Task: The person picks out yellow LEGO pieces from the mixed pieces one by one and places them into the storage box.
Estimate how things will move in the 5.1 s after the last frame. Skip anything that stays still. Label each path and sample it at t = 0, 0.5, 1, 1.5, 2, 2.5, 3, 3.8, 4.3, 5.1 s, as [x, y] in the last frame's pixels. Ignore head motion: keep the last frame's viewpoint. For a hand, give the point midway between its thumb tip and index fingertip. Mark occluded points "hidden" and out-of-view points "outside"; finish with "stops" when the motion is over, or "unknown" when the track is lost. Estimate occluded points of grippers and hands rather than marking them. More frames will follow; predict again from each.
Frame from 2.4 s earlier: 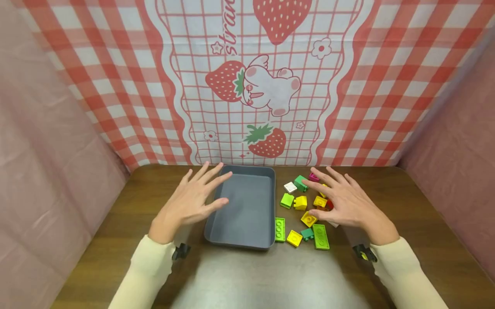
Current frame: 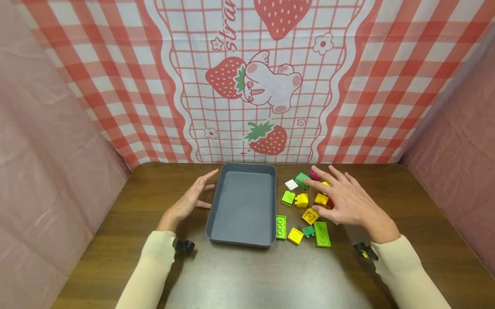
left hand: [216, 175] [216, 174] [217, 175] [220, 180] [224, 192] [225, 200] stops

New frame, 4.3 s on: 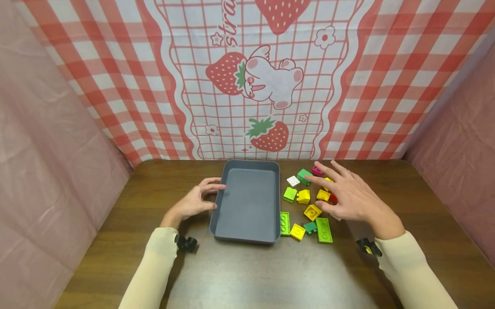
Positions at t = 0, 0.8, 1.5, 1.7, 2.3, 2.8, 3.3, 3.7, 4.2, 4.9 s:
right hand: [316, 191] [319, 195] [312, 205] [312, 206] [312, 210] [311, 212] [310, 217] [311, 219] stops

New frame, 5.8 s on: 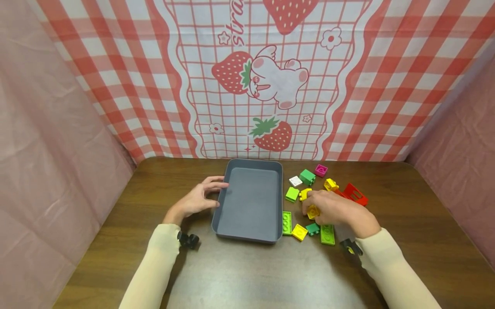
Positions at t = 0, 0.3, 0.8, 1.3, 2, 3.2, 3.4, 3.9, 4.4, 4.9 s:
yellow square LEGO brick: [313, 212] [315, 208] [316, 204] [314, 195] [312, 195] [311, 179] [309, 179] [305, 175] [298, 170] [292, 170]
right hand: [314, 218] [315, 214] [315, 209] [313, 198] [312, 198] [311, 185] [309, 183] [303, 181] [297, 176] [290, 176]

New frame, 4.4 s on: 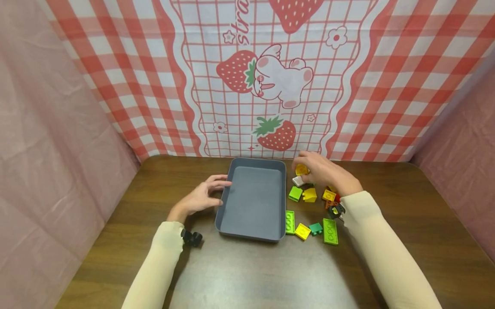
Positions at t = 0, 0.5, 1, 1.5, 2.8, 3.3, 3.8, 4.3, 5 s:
yellow square LEGO brick: [302, 170] [295, 170] [288, 167] [280, 168] [271, 164] [269, 165] [269, 172] [268, 176] [267, 180]
right hand: [301, 176] [294, 176] [288, 172] [281, 173] [271, 169] [270, 171] [271, 176] [270, 180] [270, 184]

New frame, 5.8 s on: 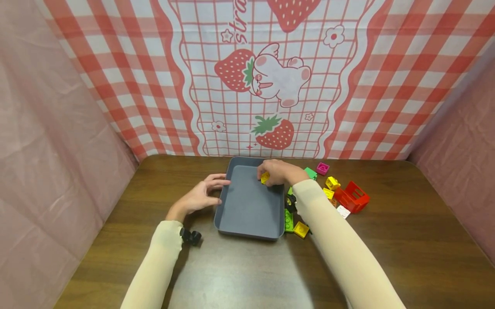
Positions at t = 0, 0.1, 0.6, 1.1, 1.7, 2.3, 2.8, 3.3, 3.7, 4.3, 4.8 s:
right hand: [267, 182] [267, 182] [266, 181] [265, 180] [264, 176] [266, 171] [270, 171] [276, 172] [284, 171] [295, 172] [303, 173]

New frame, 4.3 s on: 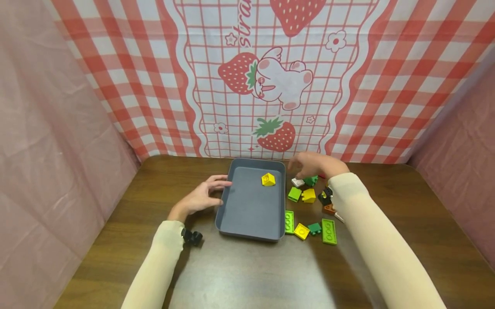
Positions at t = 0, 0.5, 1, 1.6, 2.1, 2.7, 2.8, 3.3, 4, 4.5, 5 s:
right hand: [296, 174] [304, 175] [315, 177] [328, 178] [328, 180] [328, 185] stops

